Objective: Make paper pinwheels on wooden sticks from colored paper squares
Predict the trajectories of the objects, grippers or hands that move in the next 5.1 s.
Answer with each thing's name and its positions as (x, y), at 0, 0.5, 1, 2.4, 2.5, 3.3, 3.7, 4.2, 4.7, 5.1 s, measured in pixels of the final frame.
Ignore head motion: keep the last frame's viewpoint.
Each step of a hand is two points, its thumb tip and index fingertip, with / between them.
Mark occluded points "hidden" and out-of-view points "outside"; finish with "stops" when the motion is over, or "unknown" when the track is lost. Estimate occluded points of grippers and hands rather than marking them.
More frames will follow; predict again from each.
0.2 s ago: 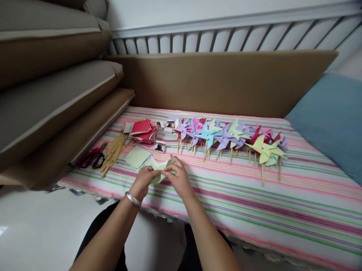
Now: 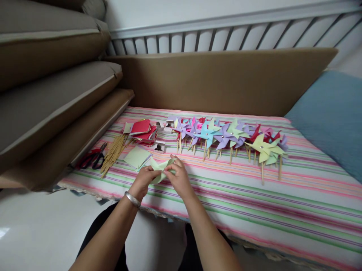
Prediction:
pale green paper pinwheel: (160, 169) (162, 169) (165, 177) (164, 147) (162, 145) (151, 145) (150, 146) (156, 148) (160, 149) (160, 150)
left hand: (164, 172)/(163, 172) (165, 170)/(164, 171) (164, 178)/(163, 179) (163, 144)/(165, 144) (161, 143)/(162, 144) (151, 143)/(152, 143) (150, 144)/(150, 144) (157, 148)/(158, 149) (161, 150)/(162, 151) (161, 150)/(161, 151)
right hand: (165, 171)/(164, 171) (166, 170)/(165, 171) (169, 175)/(166, 160) (164, 145)/(171, 140) (164, 145)/(171, 139) (163, 157)/(156, 150) (159, 155)/(155, 153) (160, 153)/(158, 153) (163, 152)/(162, 153) (163, 153)/(162, 154)

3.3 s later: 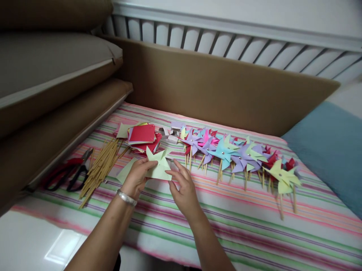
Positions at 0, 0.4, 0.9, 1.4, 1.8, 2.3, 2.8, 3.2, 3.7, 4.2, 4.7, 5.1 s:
pale green paper pinwheel: (159, 164) (158, 165) (165, 168) (170, 170) (171, 171) (141, 153) (128, 149) (127, 149) (127, 149) (127, 151) (134, 152) (137, 152)
left hand: (161, 161)/(159, 160) (159, 163)/(158, 161) (168, 168)/(166, 168) (173, 173)/(172, 172) (174, 174)/(172, 173) (143, 154)/(142, 150) (128, 151)/(130, 147) (126, 150)/(128, 147) (126, 150)/(128, 146) (127, 152)/(129, 148) (134, 153)/(136, 149) (137, 153)/(139, 149)
right hand: (174, 181)/(166, 172) (170, 180)/(165, 176) (172, 177)/(169, 176) (174, 175)/(173, 176) (175, 175)/(173, 176) (186, 167)/(183, 165) (163, 162)/(165, 163) (161, 162)/(164, 158) (166, 166)/(165, 168) (169, 185)/(167, 186) (164, 188)/(159, 189) (169, 183)/(163, 182)

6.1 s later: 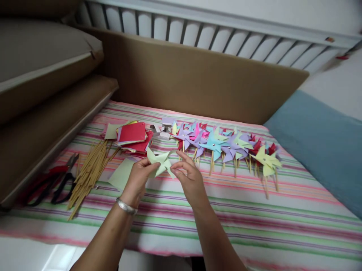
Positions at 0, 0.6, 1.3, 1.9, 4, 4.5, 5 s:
pale green paper pinwheel: (161, 162) (172, 164) (170, 165) (171, 168) (118, 185) (122, 187) (134, 173)
left hand: (162, 163)/(161, 160) (175, 166)/(175, 162) (174, 167)/(174, 164) (175, 170)/(174, 166) (117, 184)/(121, 176) (119, 187)/(129, 178) (133, 173)/(138, 166)

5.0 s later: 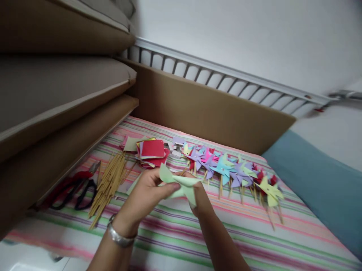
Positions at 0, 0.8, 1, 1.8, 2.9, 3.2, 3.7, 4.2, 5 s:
pale green paper pinwheel: (180, 185) (213, 198) (214, 197) (209, 194) (209, 196) (209, 196) (208, 196) stops
left hand: (181, 186)/(183, 180) (210, 193)/(209, 193) (210, 193)/(210, 191) (204, 189)/(204, 189) (204, 190)/(205, 190) (202, 191)/(206, 190) (201, 191)/(205, 190) stops
right hand: (182, 179)/(177, 175) (209, 187)/(207, 187) (211, 188)/(209, 188) (206, 188)/(204, 188) (205, 189)/(204, 187) (206, 189)/(204, 187) (204, 189)/(202, 187) (204, 189)/(204, 188) (204, 190)/(204, 189)

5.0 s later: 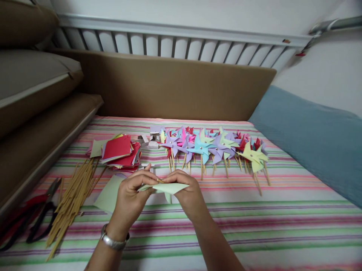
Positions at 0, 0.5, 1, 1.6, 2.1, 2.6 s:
pale green paper pinwheel: (165, 188) (162, 186) (161, 186) (149, 178) (138, 170) (139, 169)
wooden stick: (161, 181) (161, 180) (160, 179) (155, 181) stops
left hand: (159, 185)/(160, 187) (156, 185)/(155, 183) (151, 186)/(151, 184) (149, 178)/(142, 167) (133, 170)/(130, 160) (117, 171)/(125, 156)
right hand: (163, 184)/(162, 184) (164, 182)/(162, 179) (165, 183)/(160, 179) (165, 189)/(158, 181) (159, 188)/(158, 190) (160, 189)/(161, 192)

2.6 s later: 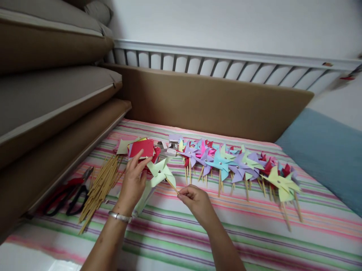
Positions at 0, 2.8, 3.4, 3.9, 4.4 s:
pale green paper pinwheel: (161, 172) (263, 175) stops
wooden stick: (173, 186) (265, 195) stops
red paper square: (142, 148) (142, 148) (142, 148) (141, 149) (152, 143)
right hand: (179, 194)/(179, 197) (274, 204)/(273, 200) (153, 158)/(150, 156) (136, 158)/(139, 151) (161, 147)/(155, 144)

